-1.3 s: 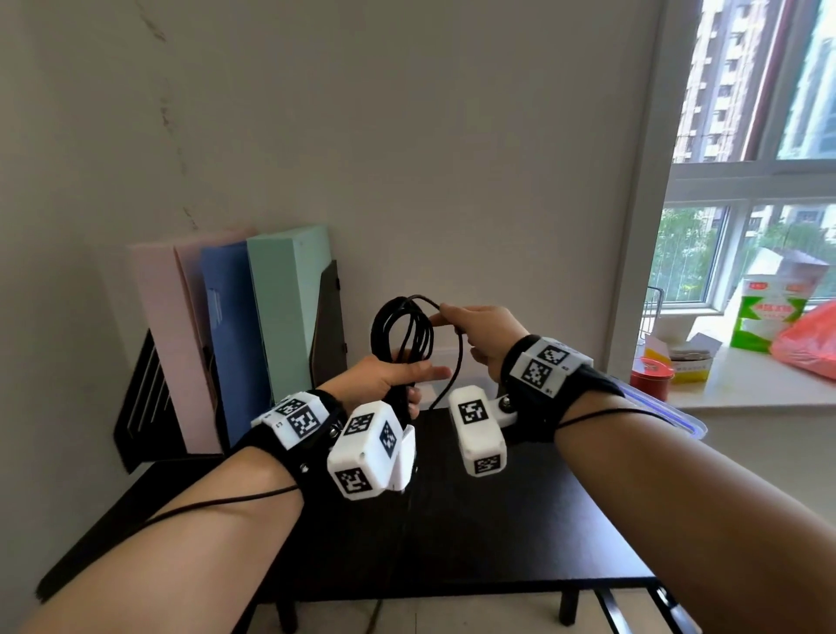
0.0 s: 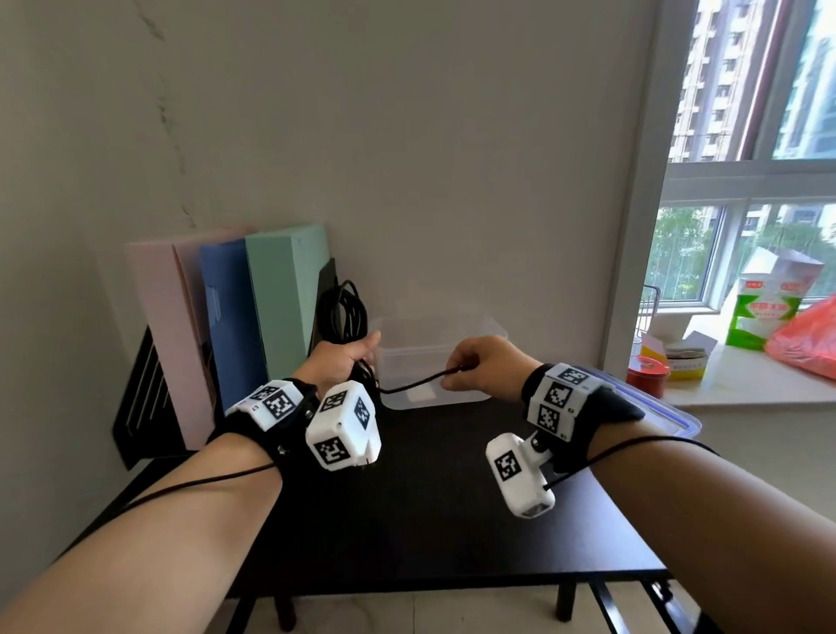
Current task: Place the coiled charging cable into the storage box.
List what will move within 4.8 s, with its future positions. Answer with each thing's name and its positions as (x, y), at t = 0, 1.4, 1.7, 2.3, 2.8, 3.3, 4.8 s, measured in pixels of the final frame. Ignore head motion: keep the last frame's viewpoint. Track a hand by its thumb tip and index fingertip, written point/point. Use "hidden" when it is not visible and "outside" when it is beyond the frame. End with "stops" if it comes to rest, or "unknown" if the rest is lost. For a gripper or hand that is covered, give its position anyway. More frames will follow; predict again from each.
black charging cable with white adapter: (347, 333) (406, 356) (418, 371) (405, 353) (390, 344) (388, 348) (441, 376)
left hand: (382, 333)/(370, 359) (430, 378)/(433, 390) (438, 400)/(437, 410) (430, 390)/(422, 394) (410, 362)/(404, 372) (403, 372)/(400, 370) (454, 419)/(453, 402)
right hand: (438, 382)/(446, 376) (460, 303)/(462, 304) (440, 286)/(445, 284) (431, 341)/(426, 354) (419, 361)/(416, 368) (421, 364)/(417, 374) (414, 336)/(433, 335)

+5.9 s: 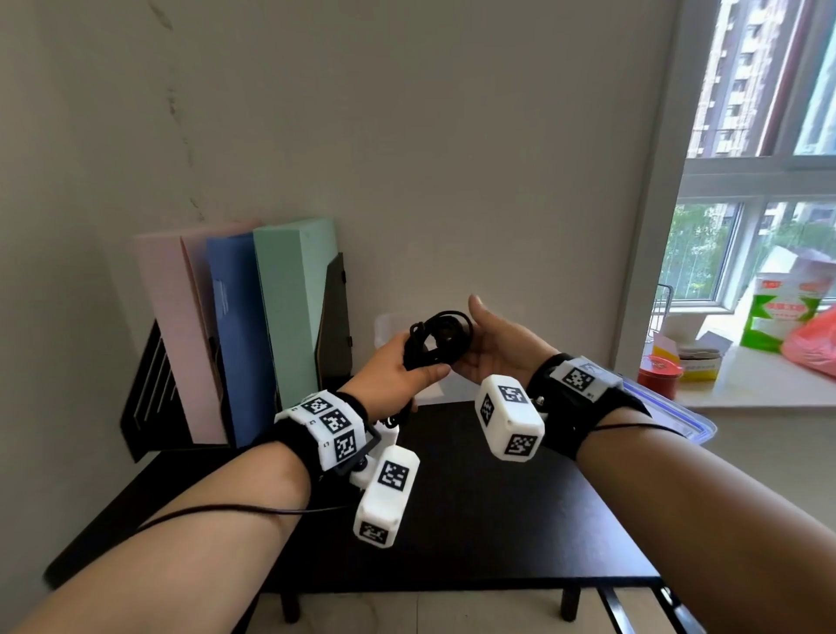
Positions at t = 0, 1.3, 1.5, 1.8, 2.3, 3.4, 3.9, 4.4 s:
black charging cable with white adapter: (435, 342) (431, 354) (429, 354) (432, 360) (415, 351) (415, 351) (417, 375) (426, 366)
left hand: (448, 363)/(433, 337) (449, 377)/(434, 357) (451, 373)/(448, 357) (446, 385)/(432, 346) (439, 378)/(419, 356) (430, 380)/(429, 384) (433, 395)/(418, 401) (436, 400)/(426, 401)
right hand: (462, 301)/(444, 329) (439, 358)/(433, 344) (438, 360)/(436, 345) (443, 368)/(439, 355) (423, 358)/(422, 357) (424, 346)/(426, 354) (432, 367)/(438, 376) (440, 350)/(448, 358)

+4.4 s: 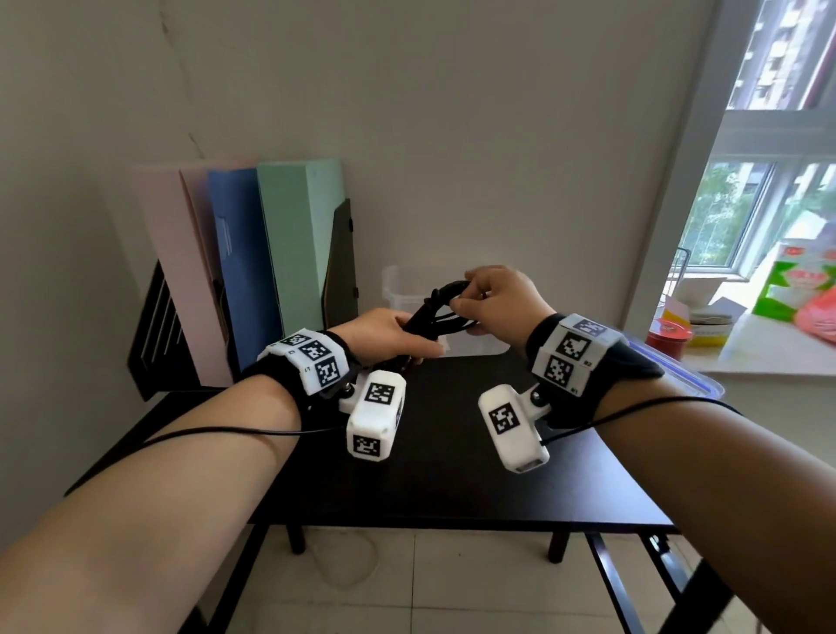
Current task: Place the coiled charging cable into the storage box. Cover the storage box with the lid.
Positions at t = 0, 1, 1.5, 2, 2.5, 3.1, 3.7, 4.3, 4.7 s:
black charging cable with white adapter: (438, 312) (478, 231) (466, 275) (485, 380) stops
clear lid with blue rim: (656, 367) (656, 367) (656, 367) (656, 367) (656, 367) (656, 367) (656, 367) (694, 345) (732, 332)
left hand: (446, 350)/(435, 351) (418, 237)/(410, 249) (432, 283)/(409, 288) (422, 285)/(407, 279) (419, 267)/(408, 302) (460, 281)/(445, 306) (674, 328)/(669, 332) (666, 389)/(667, 394) (684, 394)/(662, 359)
right hand: (451, 299)/(459, 307) (518, 252)/(514, 259) (505, 275)/(507, 281) (498, 286)/(495, 296) (500, 273)/(486, 290) (535, 284)/(542, 332) (707, 365)/(709, 377) (698, 384)/(707, 389) (723, 343)/(721, 348)

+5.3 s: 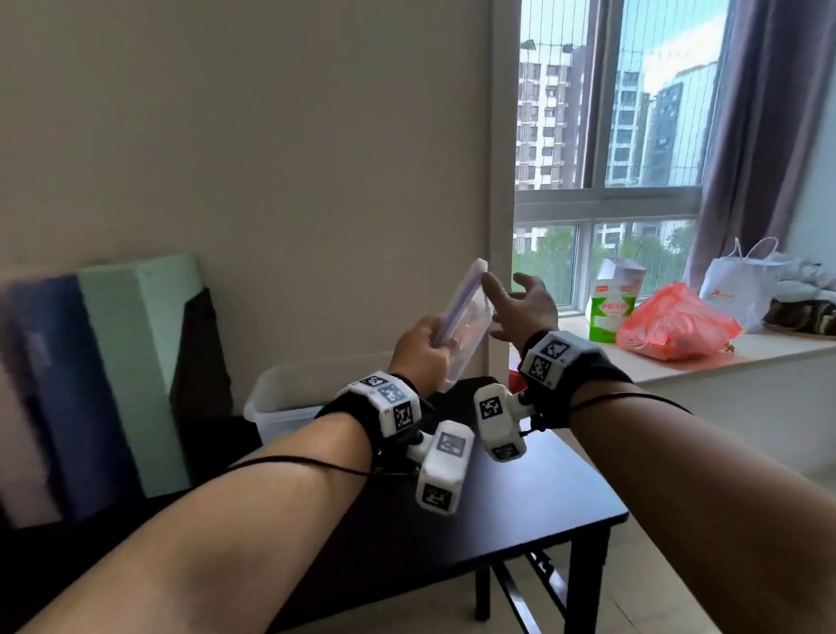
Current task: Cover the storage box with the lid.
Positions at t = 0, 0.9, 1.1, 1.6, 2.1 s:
clear lid with blue rim: (464, 324) (343, 365) stops
left hand: (454, 338)/(456, 326) (262, 379)/(250, 390) (269, 383)/(254, 392) (268, 391)/(260, 396) (259, 379)/(265, 377)
right hand: (479, 271)/(514, 276) (405, 358)/(410, 370) (410, 367)/(414, 381) (413, 371)/(411, 380) (406, 363)/(407, 372)

